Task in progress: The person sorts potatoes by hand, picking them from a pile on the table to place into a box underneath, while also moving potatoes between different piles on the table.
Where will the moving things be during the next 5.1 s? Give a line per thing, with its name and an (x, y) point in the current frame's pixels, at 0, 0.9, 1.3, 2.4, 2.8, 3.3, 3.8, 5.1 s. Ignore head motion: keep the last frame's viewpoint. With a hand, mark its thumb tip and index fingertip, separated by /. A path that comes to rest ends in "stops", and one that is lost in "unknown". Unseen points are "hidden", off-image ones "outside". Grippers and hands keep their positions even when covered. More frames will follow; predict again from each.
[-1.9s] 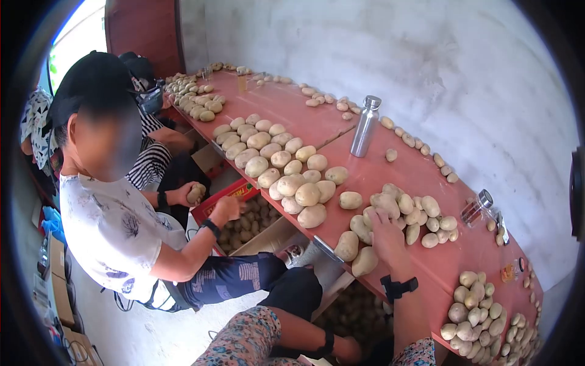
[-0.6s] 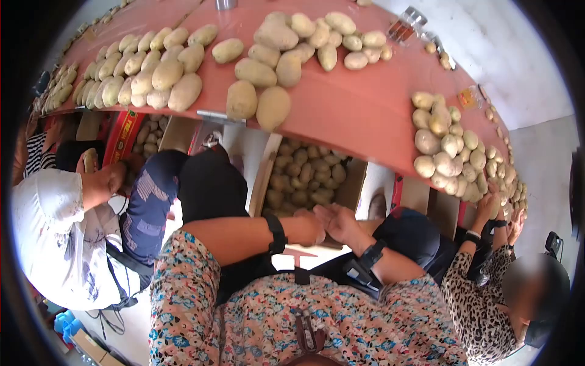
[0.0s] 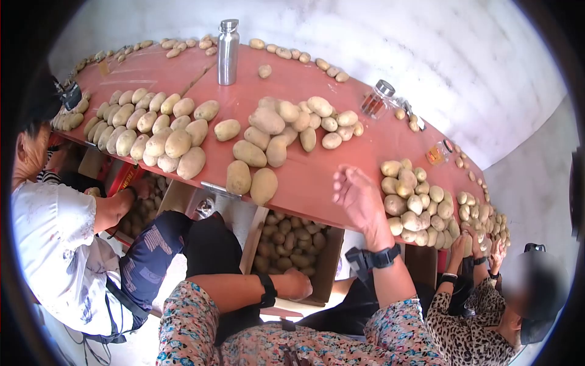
oval potato: (320, 106) (323, 106) (352, 137) (347, 182) (331, 205) (303, 268) hidden hidden
small pale potato: (346, 118) hidden hidden (337, 161) (349, 172) (349, 172) (349, 172) hidden
left hand: (297, 291)/(299, 290) (306, 292)/(304, 290) (304, 294)/(304, 291) (300, 294)/(298, 292) (306, 292)/(305, 292) (292, 306)/(294, 302) (298, 302)/(299, 299) (301, 298)/(295, 297)
right hand: (350, 171)/(341, 170) (316, 109)/(333, 103) (319, 149)/(336, 141) (341, 187)/(346, 169) (326, 206)/(334, 190) (306, 257)/(300, 261) (310, 207)/(304, 208) (281, 245)/(273, 252)

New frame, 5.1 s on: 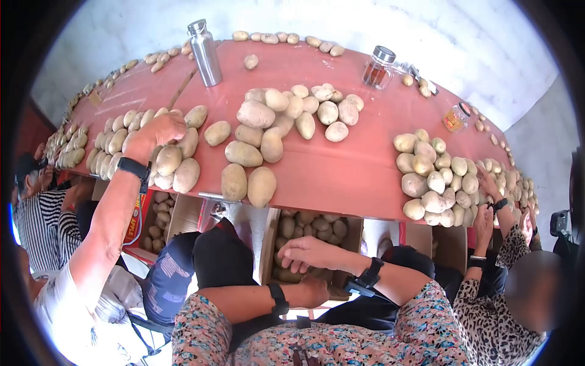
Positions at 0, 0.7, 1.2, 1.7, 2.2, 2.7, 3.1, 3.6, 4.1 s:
small oval potato: (336, 132) (336, 132) (336, 132) (336, 132) (336, 132) (336, 132) (335, 142) (360, 168) hidden
brownish potato: (348, 113) (348, 113) (348, 113) (348, 113) (357, 133) (330, 198) (324, 202) stops
round yellowish potato: (355, 102) (355, 102) (355, 102) (348, 121) (340, 145) (330, 173) stops
right hand: (288, 250)/(283, 256) (285, 227)/(280, 230) (344, 137)/(341, 136) (336, 100)/(357, 82) (347, 122)/(355, 106) (318, 193)/(330, 163) (337, 154)/(343, 134) (356, 172)/(357, 161) (351, 235)/(337, 236)

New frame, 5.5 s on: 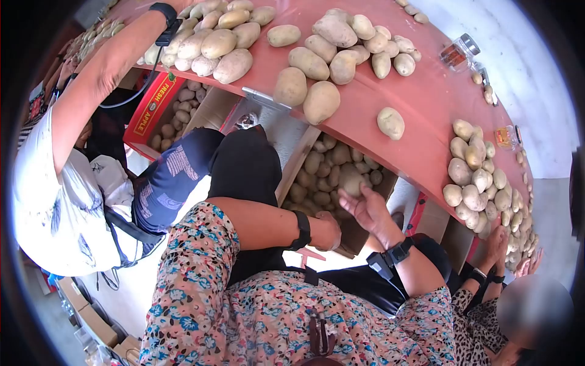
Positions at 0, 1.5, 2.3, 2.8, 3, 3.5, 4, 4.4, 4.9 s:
round yellowish potato: (390, 123) (355, 169) hidden hidden hidden hidden hidden hidden hidden
two pale potatoes: (363, 27) (363, 27) (363, 27) (363, 27) (363, 27) (363, 27) (363, 27) (361, 25) (411, 49)
left hand: (316, 243)/(325, 238) (318, 244)/(318, 243) (328, 240)/(324, 238) (324, 244)/(330, 240) (326, 244)/(332, 240) (327, 241)/(335, 239) (334, 240)/(337, 237) (336, 245)/(340, 240) (328, 241)/(335, 237)
right hand: (363, 182)/(351, 182) (366, 172)/(365, 152) (333, 203)/(332, 186) (324, 205)/(322, 190) (324, 209)/(321, 191) (326, 207)/(317, 191) (371, 50)/(378, 19) (364, 36)/(360, 10) (403, 46)/(417, 37)

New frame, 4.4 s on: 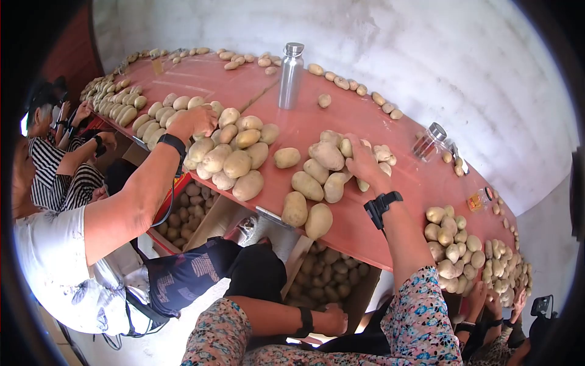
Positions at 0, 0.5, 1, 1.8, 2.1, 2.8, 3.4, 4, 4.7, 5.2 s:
two pale potatoes: (348, 147) (387, 165) (347, 297) hidden hidden hidden hidden hidden hidden hidden
elongated greenish potato: (363, 183) (363, 183) (363, 183) (363, 183) (363, 183) (364, 200) (334, 291) hidden hidden hidden
greenish oval potato: (385, 169) (385, 169) (385, 169) (385, 169) (385, 169) (385, 169) (385, 169) (385, 169) (382, 174) (382, 200)
small round potato: (370, 162) (370, 162) (370, 162) (370, 162) (370, 162) (370, 162) (370, 162) (370, 162) (370, 162) (361, 181)
knobby potato and oval potato: (383, 154) (383, 154) (383, 154) (383, 154) (383, 154) (383, 154) (383, 154) (383, 154) (382, 162) (382, 168)
left hand: (334, 329)/(337, 324) (327, 326)/(333, 323) (316, 337)/(322, 334) (309, 341)/(317, 337) (323, 330)/(327, 327) (315, 339)/(322, 335) (312, 337)/(317, 334) (326, 329)/(326, 324) (337, 323)/(336, 319) (336, 325)/(336, 321)
right hand: (351, 161)/(348, 136) (381, 169)/(392, 156) (351, 283)/(340, 287) (337, 290)/(333, 290) (342, 277)/(337, 279) (358, 206)/(367, 184) (335, 289)/(331, 289) (373, 212)/(371, 206) (374, 149)/(377, 149) (374, 170)/(381, 168)

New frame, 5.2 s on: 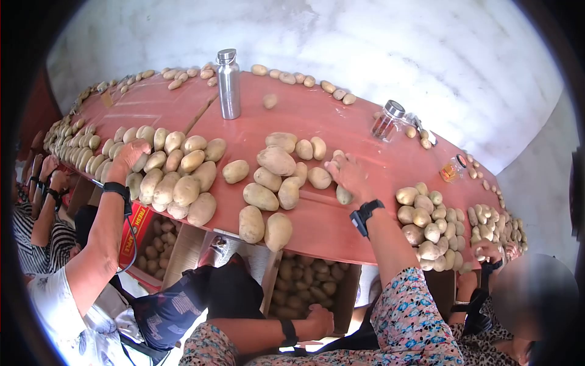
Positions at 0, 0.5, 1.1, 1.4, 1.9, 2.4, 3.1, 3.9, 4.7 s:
greenish oval potato: (345, 193) (343, 229) (343, 229) (343, 229) (343, 229) (343, 229) (343, 229) (340, 229) (311, 300)
small round potato: (319, 178) (318, 190) stops
knobby potato and oval potato: (339, 159) (329, 203) (334, 200) stops
two small yellowish potatoes: (311, 148) (311, 148) (312, 154) (347, 169) (364, 212) (349, 273) (324, 316) hidden hidden
left hand: (324, 328)/(324, 324) (323, 328)/(324, 323) (326, 324)/(326, 319) (324, 325)/(323, 321) (317, 325)/(317, 321) (314, 334)/(313, 333) (308, 346)/(309, 345) (310, 341)/(311, 338) (308, 343)/(307, 340)
right hand: (329, 165)/(337, 160) (325, 186)/(339, 174) (311, 165)/(314, 146) (342, 177)/(354, 162) (360, 223)/(371, 204) (361, 264)/(341, 259) (329, 305)/(320, 308) (340, 250)/(345, 230) (320, 292)/(308, 303)

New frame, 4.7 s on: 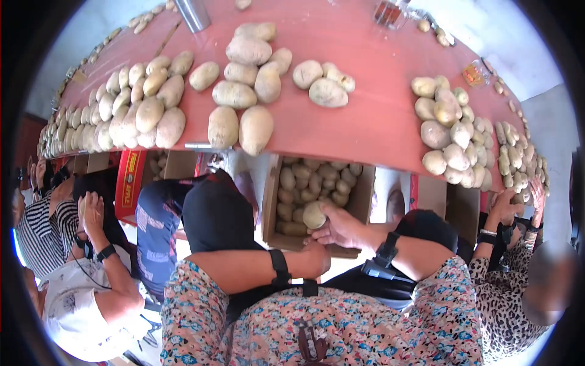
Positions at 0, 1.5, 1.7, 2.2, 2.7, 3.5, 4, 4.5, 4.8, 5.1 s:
small round potato: (307, 74) (307, 74) (307, 74) (307, 74) (307, 74) (323, 92) (323, 213) hidden hidden hidden
knobby potato and oval potato: (331, 89) (349, 132) (326, 204) (322, 199) hidden hidden hidden hidden hidden hidden
right hand: (322, 204)/(310, 219) (348, 151)/(351, 126) (328, 225)/(323, 197) (324, 210)/(326, 191) (318, 136)/(317, 119) (314, 99)/(326, 84) (331, 201)/(320, 210) (288, 201)/(284, 185) (263, 171)/(253, 125) (258, 156)/(242, 115)

